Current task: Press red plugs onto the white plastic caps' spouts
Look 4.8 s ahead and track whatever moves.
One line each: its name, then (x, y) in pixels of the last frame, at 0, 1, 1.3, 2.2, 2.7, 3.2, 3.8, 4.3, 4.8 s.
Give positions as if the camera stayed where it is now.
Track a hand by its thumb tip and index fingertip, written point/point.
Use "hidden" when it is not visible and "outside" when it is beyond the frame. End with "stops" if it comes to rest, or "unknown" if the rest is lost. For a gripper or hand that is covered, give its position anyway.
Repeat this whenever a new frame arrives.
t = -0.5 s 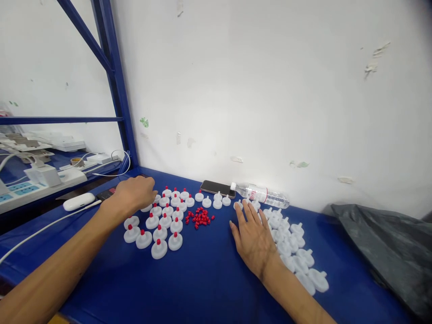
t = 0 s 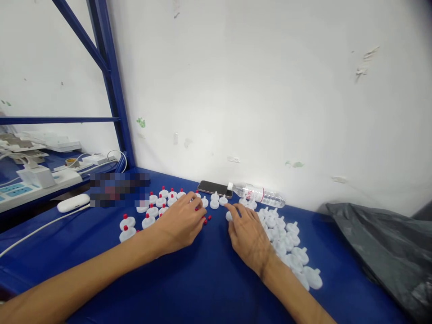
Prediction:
white plastic spout cap: (229, 216) (224, 222) (221, 225) (221, 223) (216, 228) (213, 226) (165, 217) (133, 211) (137, 217)
left hand: (203, 216)/(202, 218) (194, 223)/(202, 227) unknown
right hand: (232, 221)/(224, 204) (223, 224)/(219, 218) (219, 229)/(216, 212) (219, 226)/(215, 214) (222, 229)/(213, 221) (219, 230)/(211, 218) (225, 222)/(216, 213) (225, 225)/(213, 216) (224, 226)/(212, 221)

